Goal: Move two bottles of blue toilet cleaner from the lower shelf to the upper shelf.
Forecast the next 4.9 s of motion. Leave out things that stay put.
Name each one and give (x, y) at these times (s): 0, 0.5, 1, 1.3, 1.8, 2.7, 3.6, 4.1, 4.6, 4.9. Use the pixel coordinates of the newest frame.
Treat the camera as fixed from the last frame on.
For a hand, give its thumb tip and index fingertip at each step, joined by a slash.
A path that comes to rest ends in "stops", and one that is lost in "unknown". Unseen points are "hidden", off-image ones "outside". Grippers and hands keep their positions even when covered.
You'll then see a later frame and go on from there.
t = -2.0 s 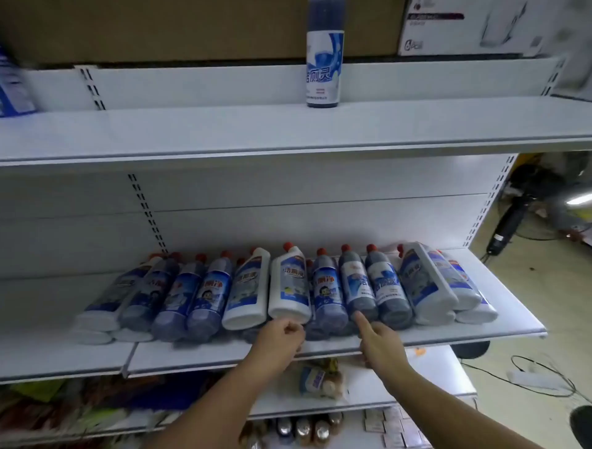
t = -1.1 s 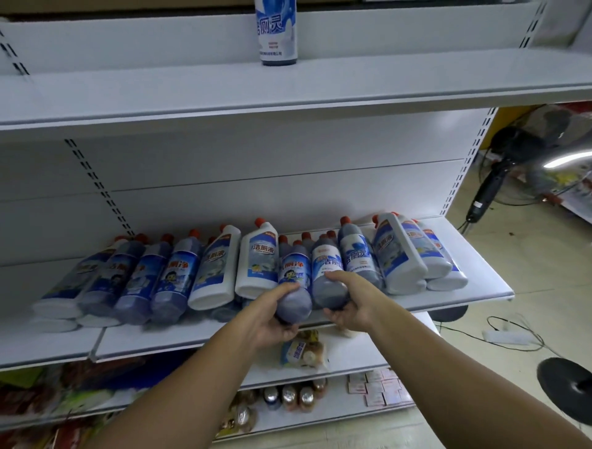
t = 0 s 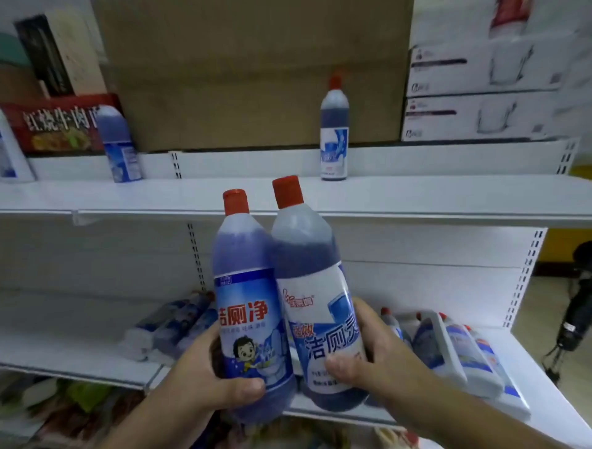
purple-blue cleaner bottle with cartoon label: (250, 310) (280, 99) (314, 128) (306, 137) (298, 132) (90, 111) (125, 130) (162, 149) (158, 143) (163, 141)
dark blue cleaner bottle with white label: (314, 301) (393, 79) (373, 112) (372, 128) (362, 134) (366, 141) stops
left hand: (268, 425)/(272, 327) (307, 157)/(309, 123) (322, 171)/(324, 141) (321, 177)/(319, 147) (315, 163)/(318, 142) (96, 155)/(98, 120) (120, 163)/(122, 141) (147, 173)/(144, 144) (136, 182)/(155, 172) (142, 176)/(165, 169)
right hand: (310, 361)/(315, 303) (378, 122)/(383, 103) (357, 138)/(368, 129) (360, 150)/(370, 141) (356, 142)/(370, 145) (100, 109)/(127, 132) (128, 190)/(141, 179) (136, 185)/(152, 174) stops

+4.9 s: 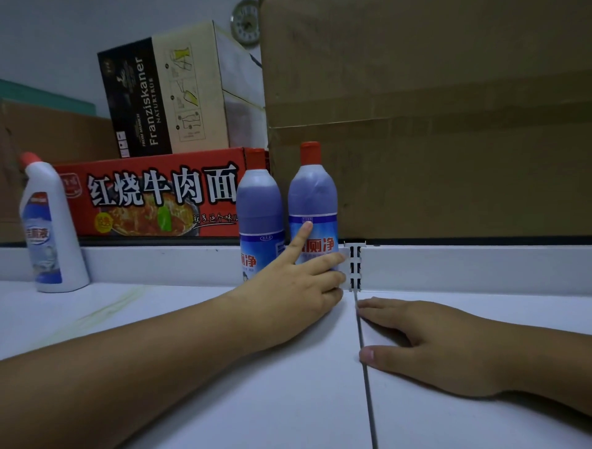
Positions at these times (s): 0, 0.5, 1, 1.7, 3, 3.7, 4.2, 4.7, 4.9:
purple-blue cleaner bottle with cartoon label: hidden hidden hidden hidden outside hidden (211, 194) (232, 233) (230, 238)
purple-blue cleaner bottle with cartoon label: hidden hidden hidden hidden outside hidden (391, 137) (379, 204) (371, 213)
left hand: (310, 295)/(352, 280) (316, 288)/(348, 280) (331, 327)/(350, 298) outside unknown
right hand: (352, 343)/(342, 298) (349, 347)/(356, 318) (348, 347)/(381, 353) outside unknown

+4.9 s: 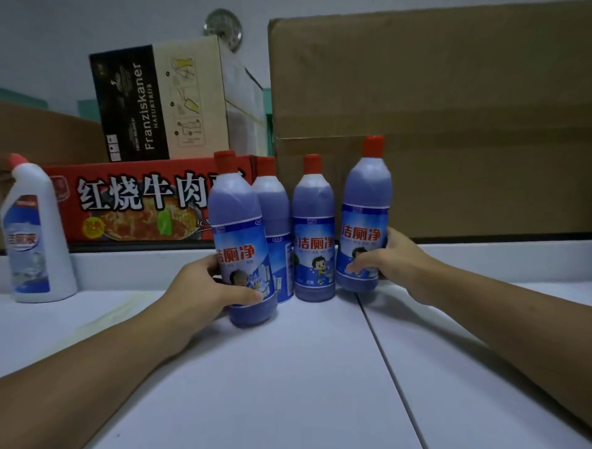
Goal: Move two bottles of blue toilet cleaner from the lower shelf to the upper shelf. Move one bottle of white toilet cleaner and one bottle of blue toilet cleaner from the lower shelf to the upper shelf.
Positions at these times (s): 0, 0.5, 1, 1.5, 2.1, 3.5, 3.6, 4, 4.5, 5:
purple-blue cleaner bottle with cartoon label: (240, 241) (257, 239) stops
purple-blue cleaner bottle with cartoon label: (364, 217) (356, 228) (353, 222) stops
white angled-neck cleaner bottle: outside outside outside outside outside hidden hidden (52, 272) (184, 254) (121, 264)
purple-blue cleaner bottle with cartoon label: outside outside outside outside outside hidden hidden (421, 250) (318, 243) (311, 216)
left hand: (264, 301)/(252, 264) (269, 306)/(263, 272) (244, 254)/(212, 225) outside outside unknown
right hand: (348, 272)/(348, 240) (342, 279)/(356, 240) (352, 267)/(372, 244) outside outside unknown

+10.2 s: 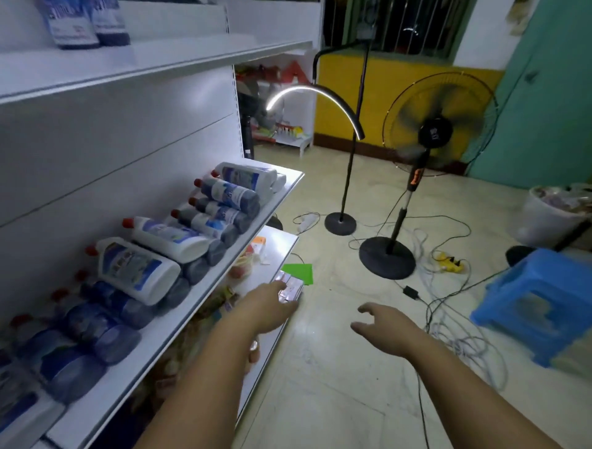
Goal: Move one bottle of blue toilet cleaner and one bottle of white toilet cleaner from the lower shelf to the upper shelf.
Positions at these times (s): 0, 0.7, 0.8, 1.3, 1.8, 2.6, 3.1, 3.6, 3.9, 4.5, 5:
dark blue cleaner bottle with white label: (228, 194) (228, 194) (228, 194) (231, 193) (229, 188) (262, 165) (288, 46) (256, 40) (252, 11) outside outside
white angled-neck cleaner bottle: (246, 177) (246, 177) (246, 177) (246, 177) (248, 175) (282, 140) (286, 122) (291, 103) (281, 24) outside outside
left hand: (299, 298)/(288, 283) (269, 227)/(256, 228) (260, 217)/(246, 217) (240, 182)/(215, 191) (250, 180)/(231, 191) (298, 161)/(255, 161) (342, 52)/(269, 42) (303, 48)/(241, 46) (297, 23)/(234, 15) outside outside
right hand: (352, 322)/(359, 307) (304, 230)/(304, 229) (298, 222)/(298, 221) (265, 168)/(267, 165) (252, 173)/(256, 172) (301, 144)/(283, 143) unknown

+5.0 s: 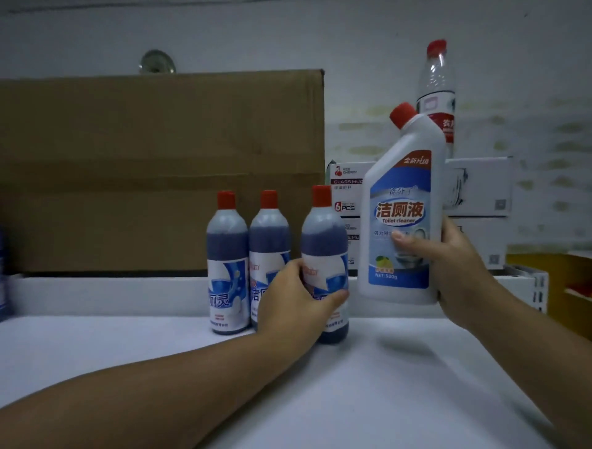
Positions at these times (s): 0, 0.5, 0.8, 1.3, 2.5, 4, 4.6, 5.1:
dark blue cleaner bottle with white label: (325, 266) (329, 265) (328, 261) (317, 254) hidden hidden hidden hidden
white angled-neck cleaner bottle: (402, 208) (410, 212) (425, 213) (404, 230) outside outside outside outside
left hand: (349, 288)/(322, 263) (340, 301)/(318, 243) (358, 327)/(368, 307) (350, 322)/(359, 305) outside outside outside outside
right hand: (391, 238)/(395, 216) (396, 236)/(404, 218) (410, 233)/(417, 220) (390, 248)/(398, 234) unknown

